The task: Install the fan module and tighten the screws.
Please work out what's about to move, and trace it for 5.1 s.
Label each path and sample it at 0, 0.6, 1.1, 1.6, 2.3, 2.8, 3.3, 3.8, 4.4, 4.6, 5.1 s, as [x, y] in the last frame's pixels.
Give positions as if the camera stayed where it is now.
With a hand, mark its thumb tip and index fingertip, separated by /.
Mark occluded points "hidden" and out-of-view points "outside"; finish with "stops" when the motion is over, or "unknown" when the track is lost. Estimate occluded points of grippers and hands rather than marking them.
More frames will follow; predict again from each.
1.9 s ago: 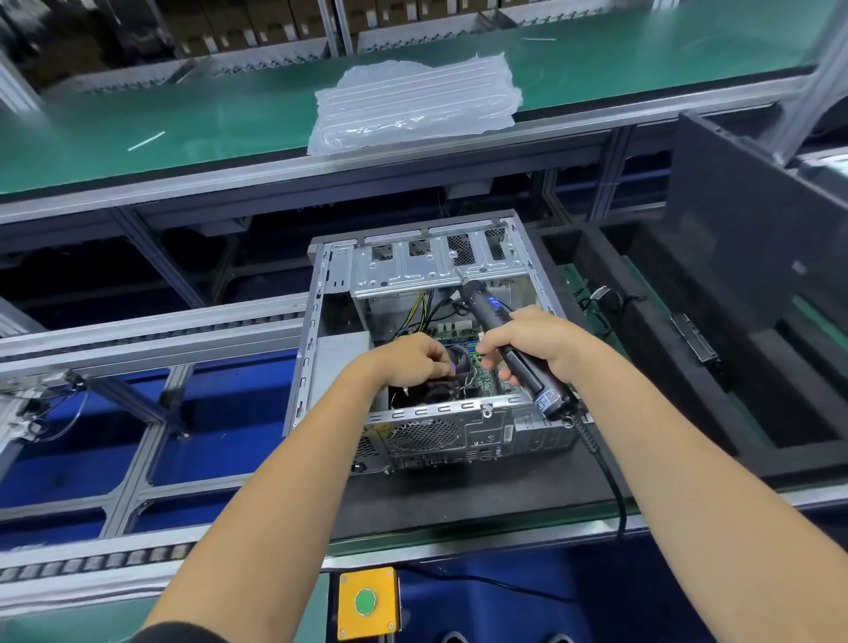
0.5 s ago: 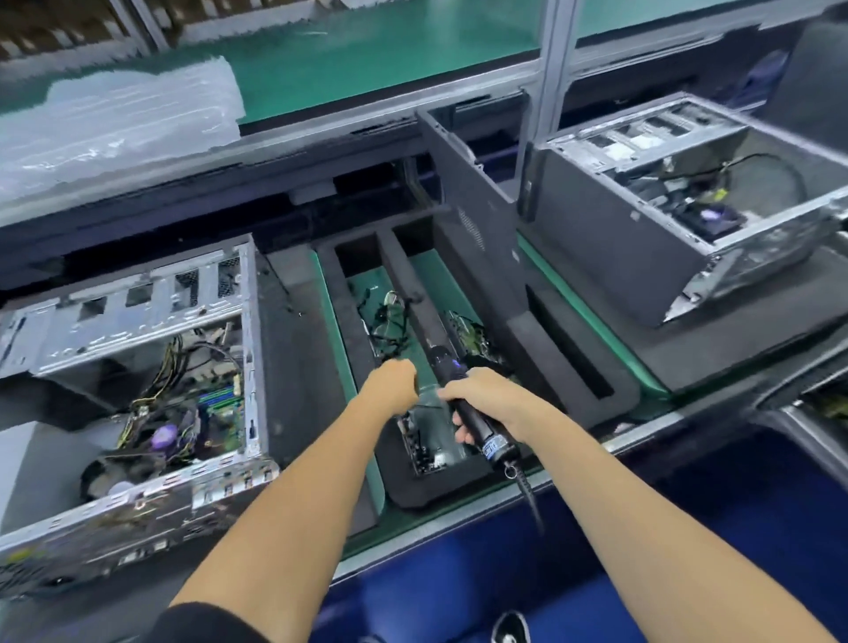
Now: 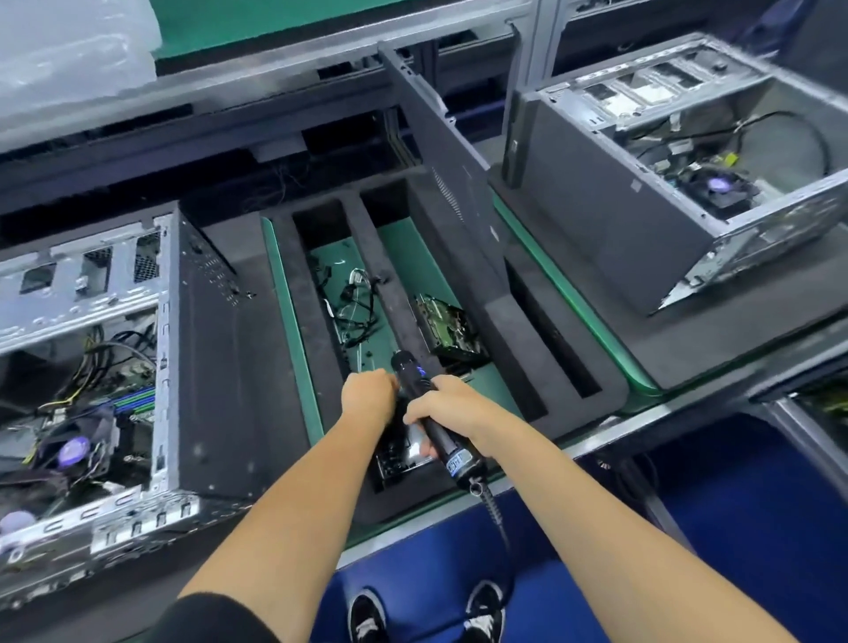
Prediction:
black electric screwdriver: [435, 416] [434, 416] [433, 417] [444, 418] [442, 415] [441, 418] [440, 420] [443, 410] [435, 388] [441, 394] [445, 390]
left hand: [377, 390]/[382, 388] [381, 388]/[386, 389] [385, 393]/[388, 391] [381, 378]/[383, 385] [407, 435]/[412, 434] [411, 446]/[422, 437] [407, 450]/[415, 451] [419, 450]/[425, 444] [366, 328]/[370, 326] [354, 328]/[363, 324] [360, 310]/[361, 300]
right hand: [411, 418]/[415, 403] [407, 415]/[414, 406] [407, 417]/[413, 408] [416, 416]/[423, 403] [416, 417]/[421, 404] [415, 419]/[422, 404] [414, 421]/[421, 406] [414, 412]/[423, 401] [407, 395]/[409, 378] [416, 401]/[414, 383] [421, 405]/[410, 381]

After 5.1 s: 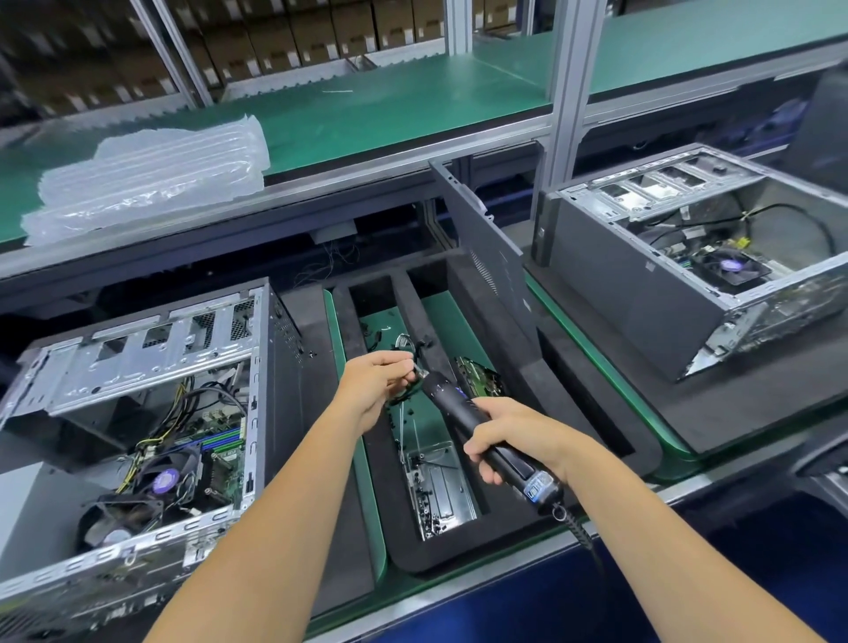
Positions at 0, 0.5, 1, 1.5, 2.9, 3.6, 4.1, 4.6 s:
black electric screwdriver: [486, 437] [490, 438] [405, 437] [176, 536] outside outside outside outside
black fan module: [118, 528] [118, 528] [118, 528] hidden [66, 596] [47, 612] [58, 604] [54, 610]
small screw: [412, 363] [408, 362] [343, 330] [129, 401] [15, 641] outside [24, 635] [17, 642]
left hand: [411, 367]/[412, 359] [402, 364]/[410, 358] [339, 332]/[351, 326] [130, 392]/[141, 402] [86, 524]/[26, 565] [77, 542]/outside [78, 542]/[16, 576] [69, 546]/[19, 580]
right hand: [466, 449]/[454, 429] [472, 454]/[454, 423] [379, 453]/[368, 412] [115, 567]/[150, 471] outside outside outside outside

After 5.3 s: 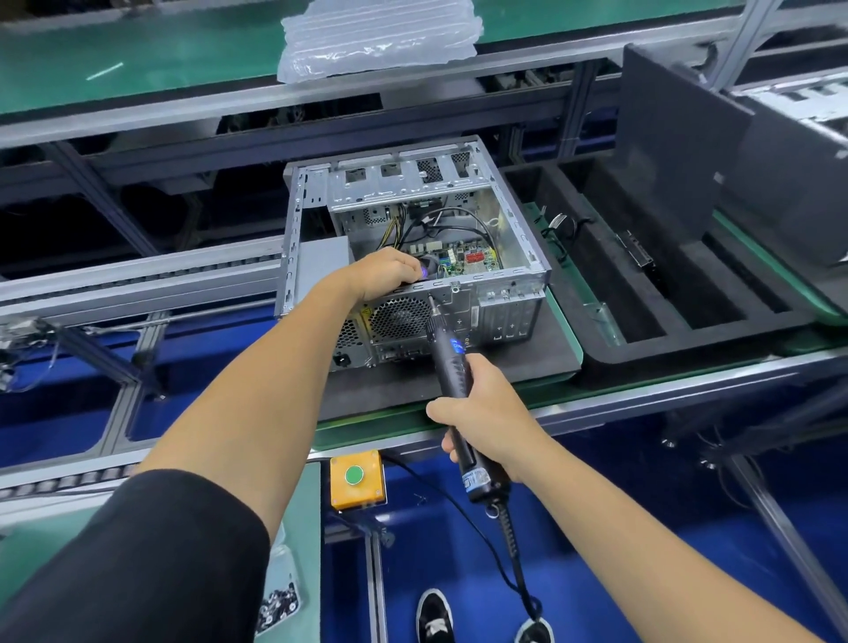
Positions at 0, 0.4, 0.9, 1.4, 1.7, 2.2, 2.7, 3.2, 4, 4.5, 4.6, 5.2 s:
black electric screwdriver: [464, 411] [463, 403] [473, 362] [536, 274] [638, 243] [659, 275] [655, 271] [663, 273] [670, 275] [668, 270] stops
left hand: [416, 275]/[409, 286] [413, 276]/[404, 287] [416, 273]/[415, 286] [484, 191]/[480, 212] [584, 174]/[589, 192] [601, 292]/[595, 291] [598, 315]/[594, 320] [599, 309]/[600, 310] [599, 309]/[605, 311] [617, 335]/[616, 330] [620, 335]/[615, 332] [580, 288]/[579, 286]
right hand: [431, 405]/[441, 377] [428, 403]/[444, 379] [436, 364]/[449, 336] [501, 272]/[515, 238] [609, 242]/[621, 226] [649, 273]/[645, 252] [645, 272]/[637, 264] [651, 273]/[641, 257] [659, 276]/[647, 257] [659, 274]/[647, 268] [657, 274]/[644, 269] [653, 269]/[649, 260]

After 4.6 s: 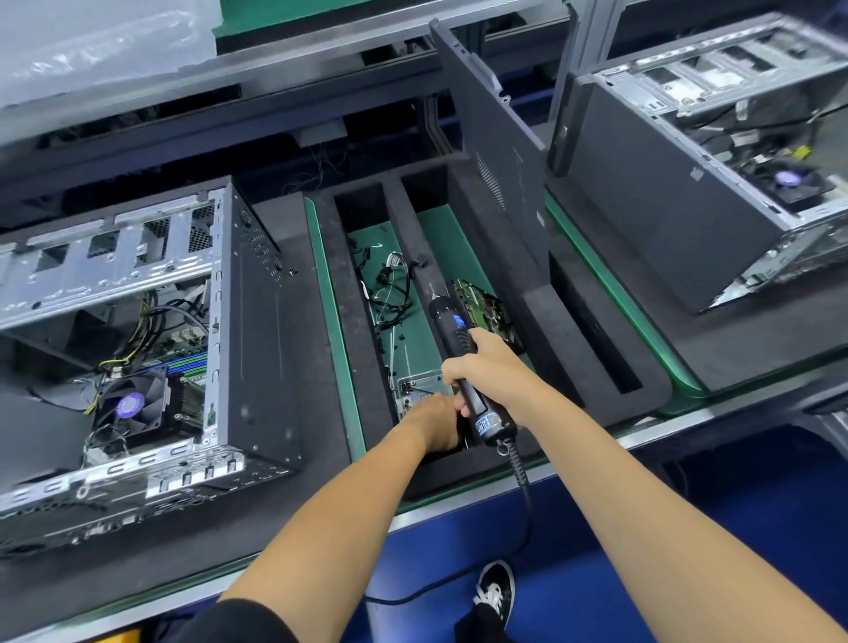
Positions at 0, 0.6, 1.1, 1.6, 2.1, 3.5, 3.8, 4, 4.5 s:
black electric screwdriver: [468, 367] [467, 363] [466, 361] [457, 362] [460, 362] [405, 326] [280, 341] [142, 403] outside
small screw: hidden hidden hidden hidden hidden [358, 217] [247, 198] [114, 236] outside
left hand: [453, 423]/[457, 410] [401, 365]/[405, 359] [409, 366]/[414, 367] [419, 373]/[421, 378] [420, 376]/[425, 376] [356, 223]/[355, 220] [234, 184]/[243, 191] [97, 213]/[111, 239] outside
right hand: [447, 382]/[449, 358] [445, 372]/[449, 352] [444, 369]/[451, 350] [434, 371]/[441, 343] [436, 370]/[437, 345] [377, 340]/[377, 309] [244, 359]/[248, 322] [98, 429]/[100, 380] outside

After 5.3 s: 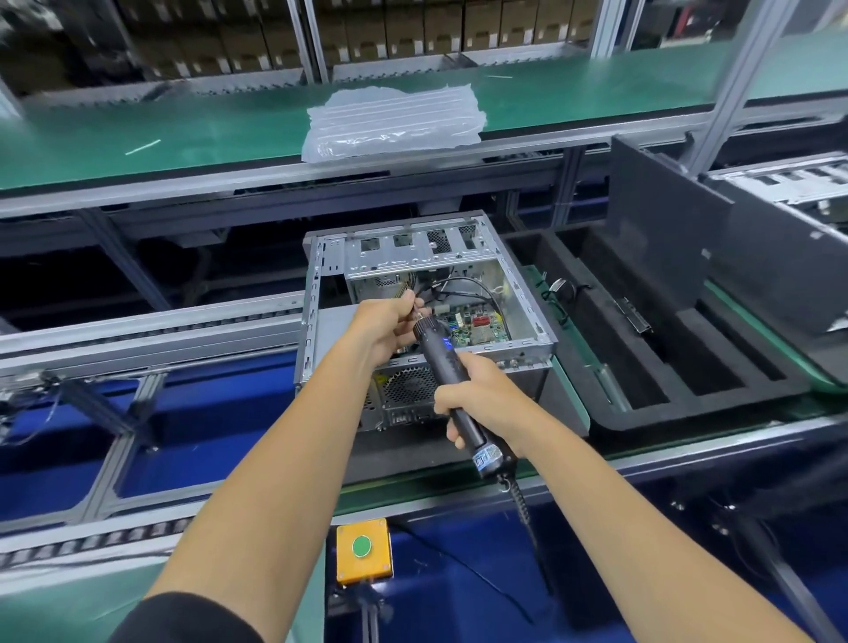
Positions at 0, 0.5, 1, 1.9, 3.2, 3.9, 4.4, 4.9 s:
black electric screwdriver: [460, 395] [457, 413] [442, 470] [436, 498] [435, 486] [438, 481] [451, 476] [460, 451]
small screw: [416, 306] [414, 320] [390, 370] [383, 391] [383, 387] [382, 388] [379, 392] [389, 362]
left hand: [414, 293]/[422, 303] [417, 311]/[425, 321] [360, 304]/[376, 314] [385, 344]/[378, 365] [378, 387]/[393, 380] [362, 380]/[386, 384] [373, 384]/[386, 391] [366, 348]/[387, 361]
right hand: [435, 404]/[434, 373] [430, 423]/[430, 395] [411, 483]/[417, 420] [409, 508]/[410, 464] [406, 500]/[405, 458] [413, 497]/[406, 455] [436, 497]/[428, 462] [444, 472]/[426, 432]

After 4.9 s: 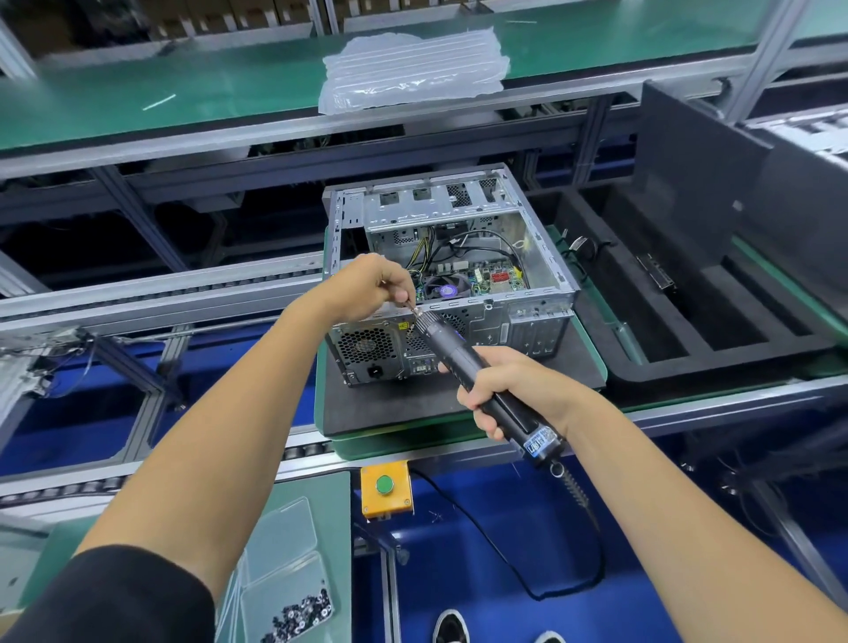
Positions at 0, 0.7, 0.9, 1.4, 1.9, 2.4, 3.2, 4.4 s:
black electric screwdriver: [484, 384] [495, 387] [493, 386] [486, 389] [466, 417] [457, 417] [427, 423] [614, 296]
small screw: [412, 306] [423, 306] [423, 306] [422, 304] [408, 330] [409, 331] [405, 331] hidden
left hand: [390, 294]/[411, 306] [415, 304]/[423, 297] [414, 301]/[423, 297] [418, 283]/[429, 283] [407, 296]/[394, 314] [401, 298]/[415, 309] [399, 302]/[414, 310] [572, 201]/[575, 213]
right hand: [469, 403]/[451, 369] [480, 405]/[464, 372] [477, 405]/[467, 375] [469, 407]/[461, 380] [445, 428]/[442, 402] [432, 427]/[432, 397] [396, 426]/[412, 402] [589, 291]/[596, 277]

